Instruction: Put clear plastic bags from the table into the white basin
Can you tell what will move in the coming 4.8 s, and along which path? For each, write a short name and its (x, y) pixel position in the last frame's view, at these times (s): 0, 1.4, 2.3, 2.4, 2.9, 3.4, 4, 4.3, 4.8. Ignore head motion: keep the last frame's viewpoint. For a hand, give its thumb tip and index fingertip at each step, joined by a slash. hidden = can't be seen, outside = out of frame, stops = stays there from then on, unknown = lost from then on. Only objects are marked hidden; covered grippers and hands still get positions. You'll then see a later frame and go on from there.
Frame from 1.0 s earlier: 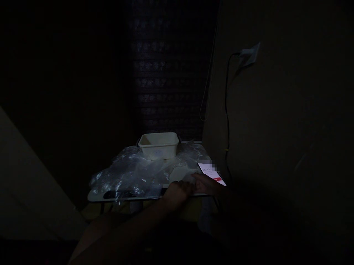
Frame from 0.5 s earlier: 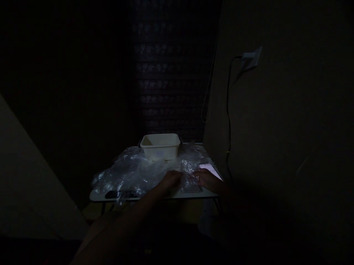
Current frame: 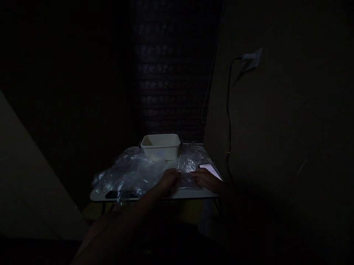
clear plastic bag: (187, 180) (187, 184) (183, 186) (183, 186) (184, 186) (185, 186) (185, 187) (185, 188) (186, 180)
left hand: (181, 176)/(181, 176) (184, 192)/(182, 174) (185, 199)/(184, 182) (185, 199)/(183, 182) (185, 199)/(183, 183) (181, 196)/(184, 186) (181, 200)/(181, 197) (181, 199)/(181, 198) (174, 170)/(176, 171)
right hand: (191, 174)/(192, 174) (192, 182)/(187, 172) (184, 202)/(182, 181) (184, 202)/(182, 181) (185, 202)/(182, 181) (191, 205)/(185, 180) (191, 203)/(187, 191) (191, 204)/(186, 189) (190, 179)/(190, 180)

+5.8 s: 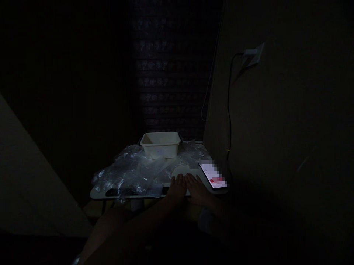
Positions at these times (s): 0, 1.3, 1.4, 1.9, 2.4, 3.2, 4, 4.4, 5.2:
clear plastic bag: (186, 185) (190, 183) (189, 184) (191, 183) (178, 161) (178, 162) (166, 135) (164, 140) (152, 153)
left hand: (188, 196)/(186, 179) (184, 197)/(186, 184) (183, 193)/(185, 186) (185, 190)/(184, 190) (174, 161)/(172, 164) (172, 162)/(170, 162) unknown
right hand: (186, 199)/(184, 178) (197, 181)/(192, 173) (197, 181)/(192, 175) (197, 178)/(193, 176) (189, 165)/(184, 168) (182, 161)/(182, 162) (172, 132)/(170, 133) (166, 135)/(164, 136) (154, 148)/(152, 148)

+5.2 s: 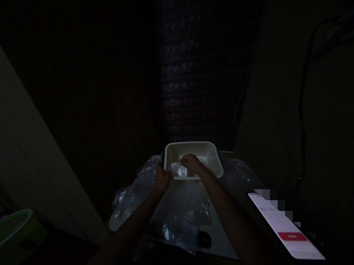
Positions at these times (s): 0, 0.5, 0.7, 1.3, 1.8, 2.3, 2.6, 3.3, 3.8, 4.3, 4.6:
clear plastic bag: (179, 169) (178, 171) (178, 173) (181, 169) (182, 160) hidden hidden hidden hidden hidden hidden
clear plastic bag: (189, 206) (189, 206) (189, 206) (189, 206) (189, 206) (189, 206) (189, 206) (211, 199) (215, 196) (218, 205) (217, 207)
left hand: (168, 172)/(164, 161) (169, 172)/(164, 161) (169, 171)/(164, 161) (169, 170)/(164, 160) (169, 158)/(165, 154) (168, 162)/(164, 155) (185, 182)/(186, 181) (197, 183)/(200, 184) (199, 184)/(198, 170) (202, 186)/(200, 181) (200, 187)/(197, 172)
right hand: (181, 164)/(179, 163) (177, 163)/(174, 166) (175, 170)/(171, 173) (182, 160)/(177, 161) (197, 159)/(196, 161) (202, 158)/(199, 156) (215, 187)/(211, 188) (223, 195)/(220, 197) (224, 185)/(219, 182) (232, 179)/(231, 179) (233, 185)/(226, 178)

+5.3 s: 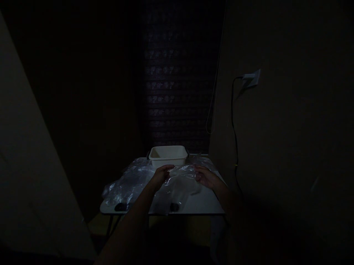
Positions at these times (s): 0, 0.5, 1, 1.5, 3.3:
clear plastic bag: (181, 183) (184, 183) (187, 184) (185, 186) (191, 198)
left hand: (169, 174)/(174, 167) (170, 176)/(176, 166) (172, 174)/(176, 164) (174, 174)/(177, 166) (186, 203)/(185, 201)
right hand: (195, 170)/(195, 167) (197, 167)/(198, 170) (199, 172)/(197, 168) (199, 168)/(199, 169) (200, 195)/(196, 195)

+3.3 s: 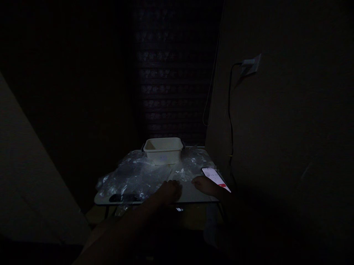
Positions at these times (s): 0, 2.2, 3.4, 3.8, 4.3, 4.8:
clear plastic bag: (186, 188) (186, 186) (187, 178) (185, 178) (187, 180) (188, 182)
left hand: (181, 192)/(181, 190) (196, 216)/(199, 202) (179, 179)/(177, 172) (175, 188)/(174, 189) (175, 188)/(176, 187) (176, 185)/(177, 183)
right hand: (196, 185)/(191, 185) (201, 184)/(196, 184) (197, 182)/(199, 187) (198, 181)/(199, 184) (202, 184)/(200, 183) (200, 186)/(199, 180)

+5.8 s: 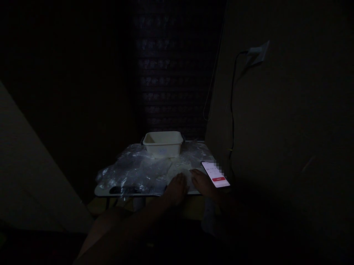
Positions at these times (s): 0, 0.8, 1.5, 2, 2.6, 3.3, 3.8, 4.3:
clear plastic bag: (185, 179) (184, 179) (187, 178) (191, 179) (183, 171) (183, 169) (184, 171) (187, 177)
left hand: (188, 187)/(186, 178) (186, 182)/(183, 174) (194, 198)/(193, 180) (190, 184)/(192, 185) (176, 161)/(177, 162) (173, 165)/(177, 161) (172, 166)/(175, 164) (175, 172)/(176, 169)
right hand: (193, 178)/(189, 172) (186, 181)/(184, 173) (195, 166)/(191, 166) (200, 159)/(196, 165) (193, 163)/(190, 163) (196, 166)/(193, 161) (197, 167)/(194, 163) (199, 168)/(196, 166)

